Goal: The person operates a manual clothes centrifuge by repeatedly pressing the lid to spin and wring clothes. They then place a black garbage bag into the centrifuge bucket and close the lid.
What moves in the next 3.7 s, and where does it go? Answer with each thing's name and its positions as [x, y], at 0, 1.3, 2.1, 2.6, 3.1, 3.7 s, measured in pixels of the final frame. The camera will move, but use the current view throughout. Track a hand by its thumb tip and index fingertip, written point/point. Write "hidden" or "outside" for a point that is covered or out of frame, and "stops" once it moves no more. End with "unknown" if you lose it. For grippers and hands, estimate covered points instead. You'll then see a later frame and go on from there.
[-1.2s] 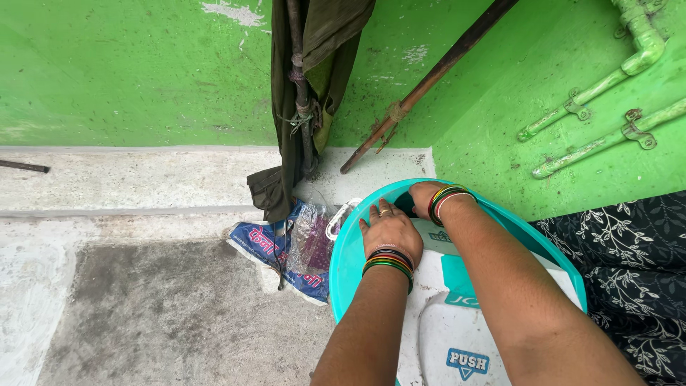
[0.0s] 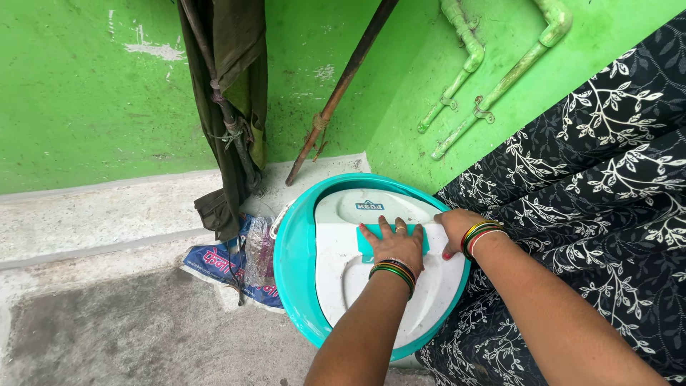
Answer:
white swing lid with teal band: [386, 255] [390, 253] [384, 253] [388, 257] [387, 270] [388, 263]
left hand: [416, 262]/[416, 224] [361, 323]/[362, 301] [348, 350]/[348, 349] [347, 354]/[347, 351] [318, 311]/[292, 260] [302, 288]/[284, 257]
right hand: [449, 258]/[440, 221] [452, 294]/[453, 281] [387, 349]/[387, 351] [386, 358]/[387, 359] [326, 286]/[313, 249] [305, 264]/[311, 253]

